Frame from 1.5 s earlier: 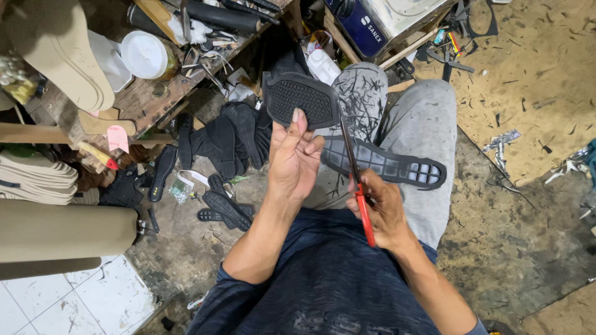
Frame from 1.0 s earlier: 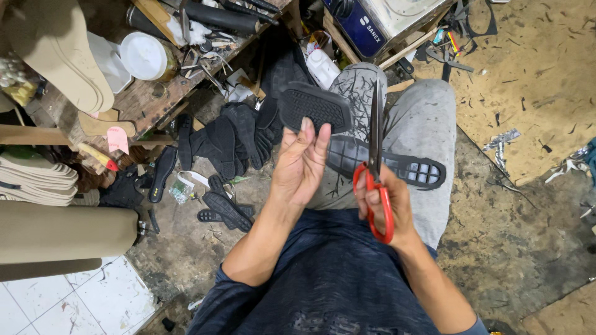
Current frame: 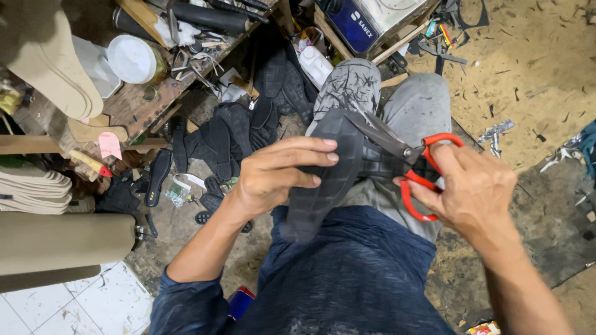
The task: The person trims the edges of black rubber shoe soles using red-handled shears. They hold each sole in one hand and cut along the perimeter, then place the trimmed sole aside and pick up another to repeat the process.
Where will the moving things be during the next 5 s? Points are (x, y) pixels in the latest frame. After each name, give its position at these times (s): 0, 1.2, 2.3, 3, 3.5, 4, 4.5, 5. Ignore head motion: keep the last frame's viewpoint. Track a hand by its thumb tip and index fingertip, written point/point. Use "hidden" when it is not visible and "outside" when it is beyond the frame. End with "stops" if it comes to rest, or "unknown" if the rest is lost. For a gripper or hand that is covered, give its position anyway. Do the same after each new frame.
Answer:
red-handled shears: (410, 156) (428, 165) (429, 162) (438, 133) (401, 154) (408, 161) (416, 150) (389, 163)
black rubber shoe sole: (323, 172) (329, 177) (333, 183) (260, 145) (301, 100) (329, 137) (286, 113) (273, 118)
left hand: (304, 186)/(312, 182) (296, 203)/(303, 199) (300, 208)/(308, 208) (290, 133)/(259, 98) (300, 115)/(294, 94) (316, 140)/(321, 124) (303, 132)/(279, 92) (302, 136)/(262, 87)
right hand: (398, 183)/(438, 159) (429, 195)/(461, 161) (437, 189)/(468, 154) (420, 162)/(430, 152) (385, 175)/(387, 169) (369, 162)/(394, 152) (386, 170)/(404, 160) (373, 191)/(408, 169)

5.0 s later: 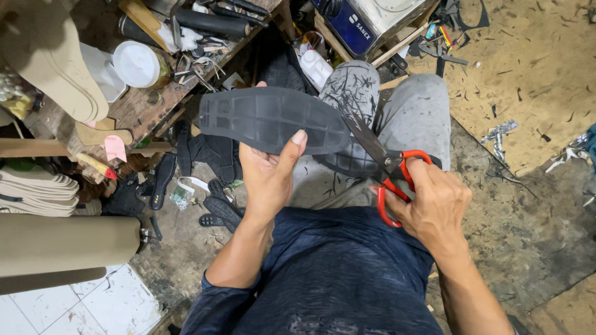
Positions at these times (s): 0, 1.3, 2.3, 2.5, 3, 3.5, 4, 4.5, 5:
red-handled shears: (389, 163) (399, 150) (394, 149) (387, 142) (426, 153) (447, 156) (471, 167) (407, 183) (384, 187)
black rubber shoe sole: (273, 119) (293, 124) (319, 134) (322, 138) (265, 162) (286, 84) (292, 87) hidden hidden
black rubber shoe sole: (359, 163) (359, 163) (359, 163) (359, 163) (359, 163) (359, 163) (372, 147) (324, 87) (305, 82)
left hand: (301, 136)/(262, 89) (298, 121)/(279, 88) (324, 144)/(328, 143) (330, 150)/(331, 146) (272, 140)/(261, 144) (289, 70)/(274, 46) (395, 167)/(398, 132) (332, 118)/(332, 91) (316, 111)/(302, 71)
right hand: (373, 191)/(407, 169) (364, 176)/(379, 162) (376, 174)/(407, 155) (379, 168)/(409, 149) (407, 168)/(424, 165) (435, 176)/(438, 173) (443, 179)/(445, 170) (394, 199)/(396, 191) (373, 211)/(385, 181)

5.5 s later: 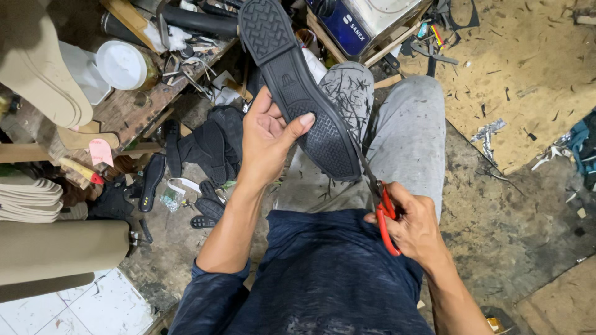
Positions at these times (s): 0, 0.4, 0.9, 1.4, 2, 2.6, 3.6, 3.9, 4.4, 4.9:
red-handled shears: (377, 189) (376, 187) (375, 186) (373, 193) (379, 201) (390, 245) (400, 195) (377, 179) (374, 175) (372, 171)
black rubber shoe sole: (300, 93) (306, 95) (319, 102) (315, 113) (330, 139) (334, 160) (331, 158) (327, 169) (335, 170) (335, 168)
left hand: (310, 117)/(297, 80) (317, 126)/(308, 90) (327, 138)/(321, 101) (315, 128)/(311, 100) (323, 137)/(322, 113) (328, 149)/(323, 111) (310, 126)/(306, 97) (309, 131)/(305, 112) (317, 137)/(314, 110) (319, 142)/(316, 114)
right hand: (365, 216)/(383, 195) (366, 212)/(384, 200) (366, 214)/(385, 201) (370, 215)/(376, 210) (371, 203)/(378, 208) (365, 199)/(375, 198) (379, 222)/(380, 205) (369, 202)/(387, 193) (371, 197)/(386, 179) (365, 195)/(386, 176)

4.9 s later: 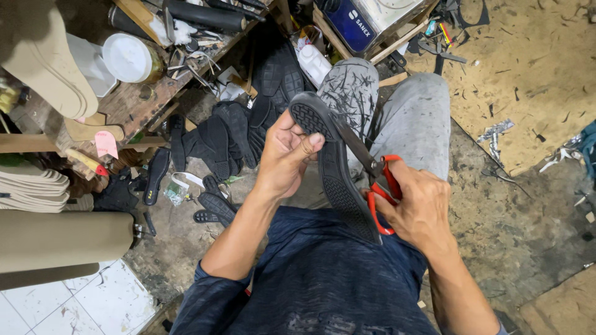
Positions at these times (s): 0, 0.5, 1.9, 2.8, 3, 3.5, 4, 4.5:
red-handled shears: (374, 168) (377, 162) (375, 170) (398, 160) (367, 166) (360, 155) (369, 167) (358, 178)
black rubber shoe sole: (335, 163) (325, 139) (304, 133) (208, 84) (253, 95) (278, 101) (272, 88) (275, 88)
left hand: (321, 138)/(319, 110) (316, 135)/(308, 109) (297, 141)/(311, 117) (259, 96)/(252, 79) (277, 116)/(271, 96) (298, 126)/(295, 104) (289, 112)/(282, 86) (288, 120)/(287, 89)
right hand: (367, 192)/(388, 173) (364, 187)/(389, 169) (366, 199)/(397, 180) (384, 179)/(398, 174) (360, 192)/(381, 175) (343, 185)/(375, 163) (358, 188)/(383, 177) (351, 203)/(370, 196)

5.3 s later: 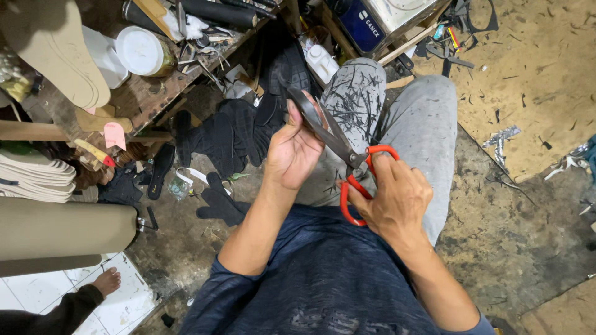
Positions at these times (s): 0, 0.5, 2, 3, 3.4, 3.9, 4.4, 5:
red-handled shears: (355, 160) (360, 165) (371, 176) (367, 168) (374, 173) (377, 172) (360, 163) (359, 155)
black rubber shoe sole: (305, 110) (299, 97) (312, 112) (321, 130) (314, 127) (307, 134) (300, 120) (305, 124)
left hand: (289, 107)/(301, 95) (302, 116)/(296, 87) (330, 149)/(306, 98) (325, 146)/(319, 112) (318, 142)/(311, 109) (293, 118)/(289, 82) (300, 122)/(286, 88) (309, 126)/(290, 86)
right hand: (343, 187)/(373, 167) (344, 187)/(370, 176) (366, 184)/(381, 186) (361, 183)/(373, 171) (360, 193)/(374, 189) (362, 196)/(371, 189) (344, 201)/(379, 168) (337, 192)/(376, 171)

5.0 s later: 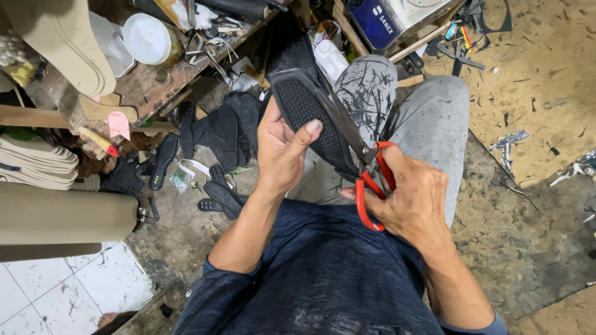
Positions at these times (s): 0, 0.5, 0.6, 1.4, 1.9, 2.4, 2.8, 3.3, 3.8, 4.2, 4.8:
red-handled shears: (367, 154) (368, 161) (368, 158) (380, 163) (382, 166) (387, 170) (384, 168) (391, 163) (407, 149) (381, 155) (367, 144)
black rubber shoe sole: (314, 121) (310, 119) (314, 122) (311, 132) (311, 150) (310, 150) (309, 151) (302, 135) (233, 29) (314, 107) (310, 111)
left hand: (317, 123)/(300, 82) (306, 115)/(299, 91) (309, 121)/(305, 97) (310, 129)/(313, 106) (317, 151)/(323, 125) (316, 152)/(324, 126) (315, 154)/(323, 129) (311, 143)/(315, 132) (220, 76)/(200, 63) (327, 118)/(326, 99) (328, 127)/(328, 115)
right hand: (343, 191)/(384, 172) (350, 196)/(383, 173) (348, 193)/(383, 173) (367, 197)/(396, 173) (373, 207)/(397, 173) (390, 196)/(402, 182) (384, 199)/(398, 184) (387, 193)/(410, 178) (392, 174)/(405, 164) (363, 181)/(378, 164) (335, 182)/(377, 148)

